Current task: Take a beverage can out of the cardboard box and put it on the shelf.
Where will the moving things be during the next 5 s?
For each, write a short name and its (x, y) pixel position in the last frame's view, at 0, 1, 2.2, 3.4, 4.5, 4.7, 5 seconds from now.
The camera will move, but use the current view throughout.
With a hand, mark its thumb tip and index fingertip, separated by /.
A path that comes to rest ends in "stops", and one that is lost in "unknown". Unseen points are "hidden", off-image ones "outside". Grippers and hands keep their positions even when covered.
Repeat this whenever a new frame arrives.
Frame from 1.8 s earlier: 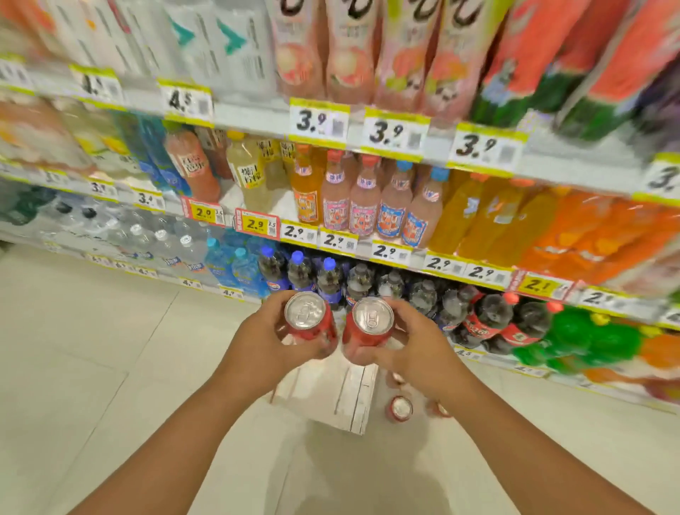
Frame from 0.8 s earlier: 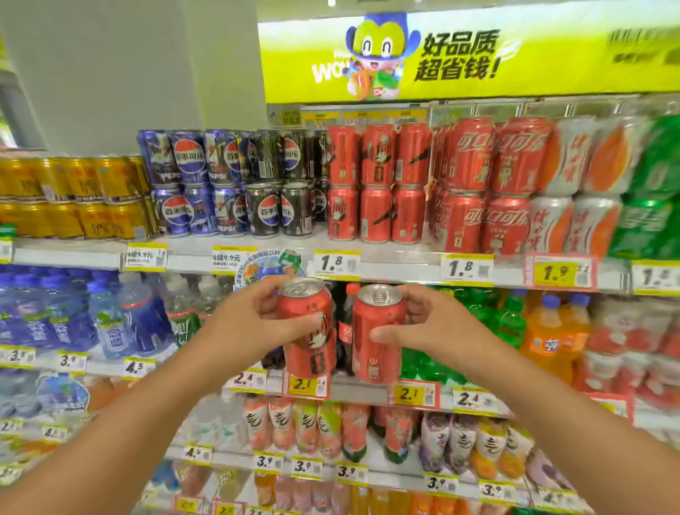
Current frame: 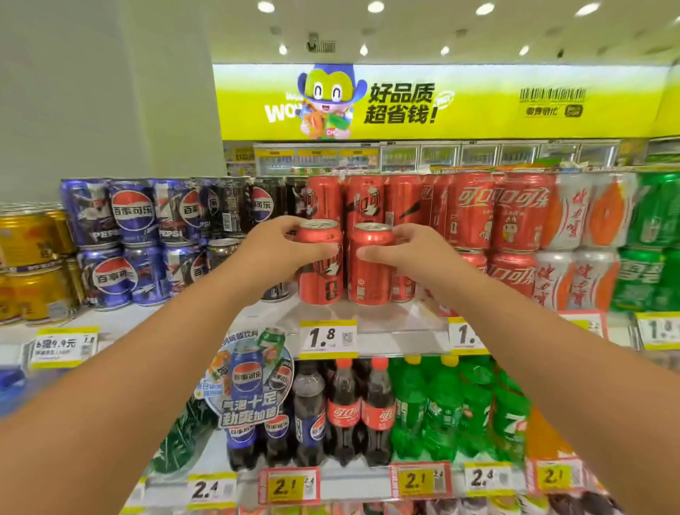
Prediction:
red cola can: (320, 262) (325, 282) (317, 276) stops
red cola can: (371, 263) (369, 282) (361, 278) stops
left hand: (340, 246)/(324, 227) (336, 271)/(318, 258) outside/(344, 495) outside outside outside outside
right hand: (355, 251)/(371, 240) (358, 268)/(384, 256) outside/(412, 487) outside outside outside outside

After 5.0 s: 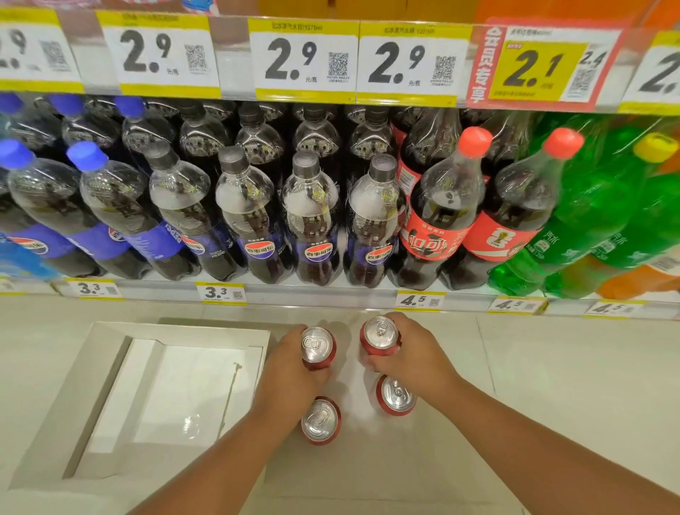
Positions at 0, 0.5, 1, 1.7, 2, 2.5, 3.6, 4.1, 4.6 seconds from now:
red cola can: (318, 347) (277, 240) hidden hidden hidden hidden hidden hidden hidden
red cola can: (379, 337) (446, 249) hidden hidden hidden hidden hidden hidden hidden
left hand: (333, 371)/(321, 339) (339, 304)/(287, 140) unknown
right hand: (362, 359)/(375, 325) (413, 320)/(428, 221) unknown

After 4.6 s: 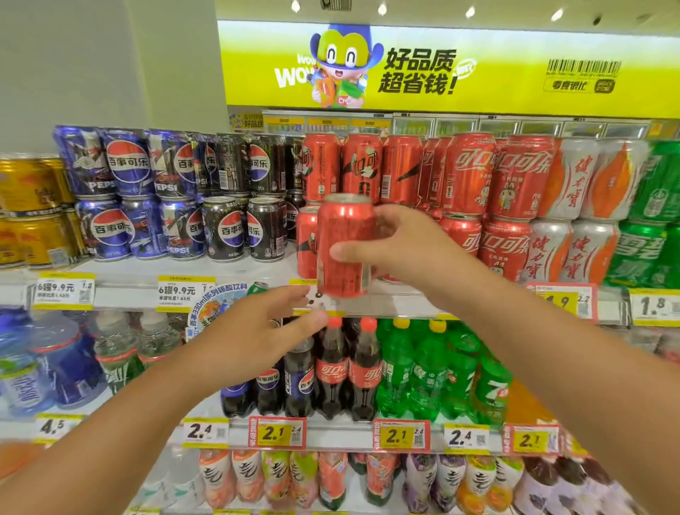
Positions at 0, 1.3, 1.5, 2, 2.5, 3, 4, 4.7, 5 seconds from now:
red cola can: (345, 246) (315, 169) (314, 169) (322, 171) stops
left hand: (323, 315)/(316, 284) (305, 383)/(312, 316) (305, 384)/(311, 315) (373, 448)/(348, 362) outside outside outside outside outside
right hand: (332, 257)/(344, 230) (293, 165)/(327, 174) (304, 165)/(331, 175) (401, 436)/(392, 369) outside outside outside outside outside

